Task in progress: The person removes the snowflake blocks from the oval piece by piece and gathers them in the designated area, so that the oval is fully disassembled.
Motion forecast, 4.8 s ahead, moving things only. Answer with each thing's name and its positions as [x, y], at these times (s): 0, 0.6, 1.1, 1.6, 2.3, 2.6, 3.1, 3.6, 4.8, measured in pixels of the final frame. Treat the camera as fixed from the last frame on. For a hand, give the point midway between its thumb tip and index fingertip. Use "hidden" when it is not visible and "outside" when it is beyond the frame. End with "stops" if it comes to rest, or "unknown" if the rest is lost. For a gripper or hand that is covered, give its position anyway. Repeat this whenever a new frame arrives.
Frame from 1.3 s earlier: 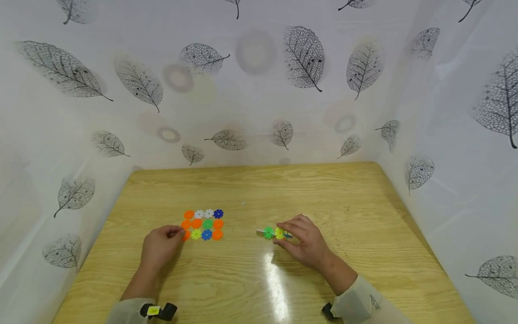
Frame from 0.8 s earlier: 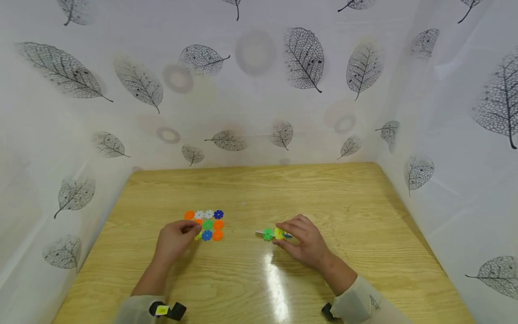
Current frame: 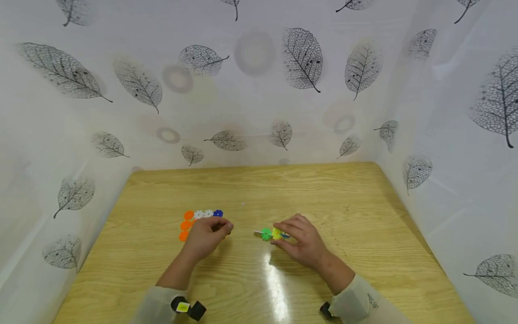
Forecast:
yellow snowflake block: [276, 234] [274, 234] [272, 235] [270, 236] [265, 233] [265, 233] [244, 223] [229, 232] [217, 246]
left hand: [231, 228] [250, 233] [265, 238] [265, 239] [261, 236] [260, 237] [241, 226] [225, 234] [211, 247]

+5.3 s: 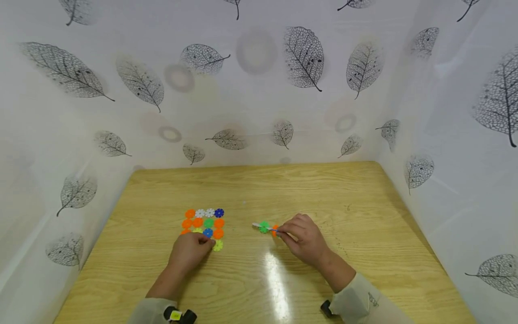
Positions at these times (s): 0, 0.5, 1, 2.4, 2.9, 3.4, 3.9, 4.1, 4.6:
blue snowflake block: [278, 232] [278, 232] [277, 233] [263, 233] [264, 234] [262, 235] [263, 235] [262, 237] [241, 221]
green snowflake block: [264, 227] [264, 228] [263, 229] hidden hidden [267, 236] [267, 237] [267, 238] [272, 231]
left hand: [212, 244] [217, 240] [231, 236] [264, 235] [264, 237] [261, 235] [259, 237] [258, 237] [241, 226]
right hand: [277, 235] [277, 235] [276, 235] [270, 237] [269, 236] [267, 238] [266, 239] [265, 240] [273, 235]

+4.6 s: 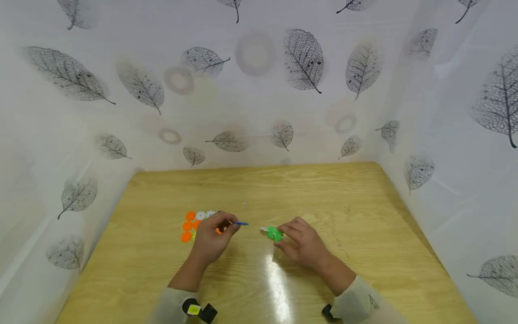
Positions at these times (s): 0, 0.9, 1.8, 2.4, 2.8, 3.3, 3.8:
blue snowflake block: [242, 223] [226, 230] [205, 243] [204, 249] [206, 248] [206, 248] hidden
left hand: [241, 228] [222, 232] [201, 243] [201, 247] [201, 247] [201, 246] [215, 242]

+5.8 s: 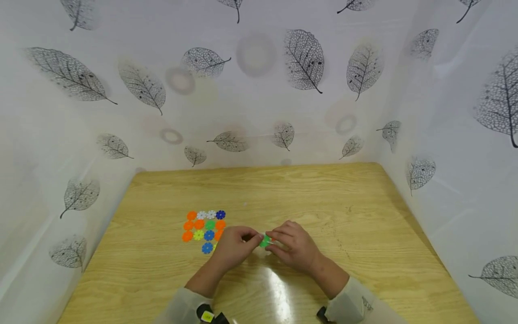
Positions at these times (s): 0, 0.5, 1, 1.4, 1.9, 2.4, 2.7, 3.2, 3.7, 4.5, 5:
interlocked snowflake block assembly: [268, 239] [270, 238] [269, 238] [270, 238] [270, 239] [283, 234] [285, 231] [284, 230] stops
green snowflake block: [265, 242] [263, 240] [261, 239] [262, 240] [262, 240] [227, 225] [226, 231] [208, 236] [198, 244] stops
white snowflake block: hidden [270, 243] [270, 242] [271, 242] [271, 243] [281, 235] [283, 231] [281, 231] stops
left hand: [263, 239] [259, 240] [258, 240] [259, 242] [260, 243] [226, 231] [222, 234] [202, 235] [193, 244] stops
right hand: [265, 243] [268, 245] [267, 244] [268, 244] [267, 244] [284, 239] [286, 235] [285, 237] [284, 237] stops

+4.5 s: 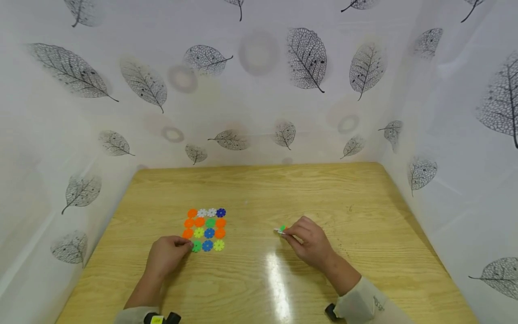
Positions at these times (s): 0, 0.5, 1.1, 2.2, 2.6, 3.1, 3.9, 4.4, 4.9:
white snowflake block: [278, 231] [278, 231] [278, 233] [274, 233] [271, 232] [267, 230] [248, 222] [229, 225] [212, 229]
left hand: [189, 245] [192, 244] [214, 234] [266, 234] [271, 235] [266, 234] [247, 226] [227, 228] [209, 230]

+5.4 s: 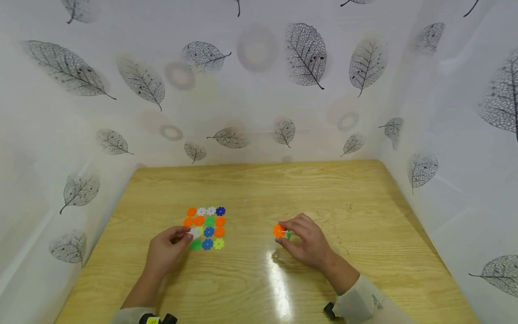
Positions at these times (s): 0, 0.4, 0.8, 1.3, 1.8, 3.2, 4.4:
white snowflake block: [195, 232] [187, 241] [184, 244] stops
left hand: [190, 233] [182, 239] [179, 243] [179, 244] [184, 240] [256, 234] [266, 238]

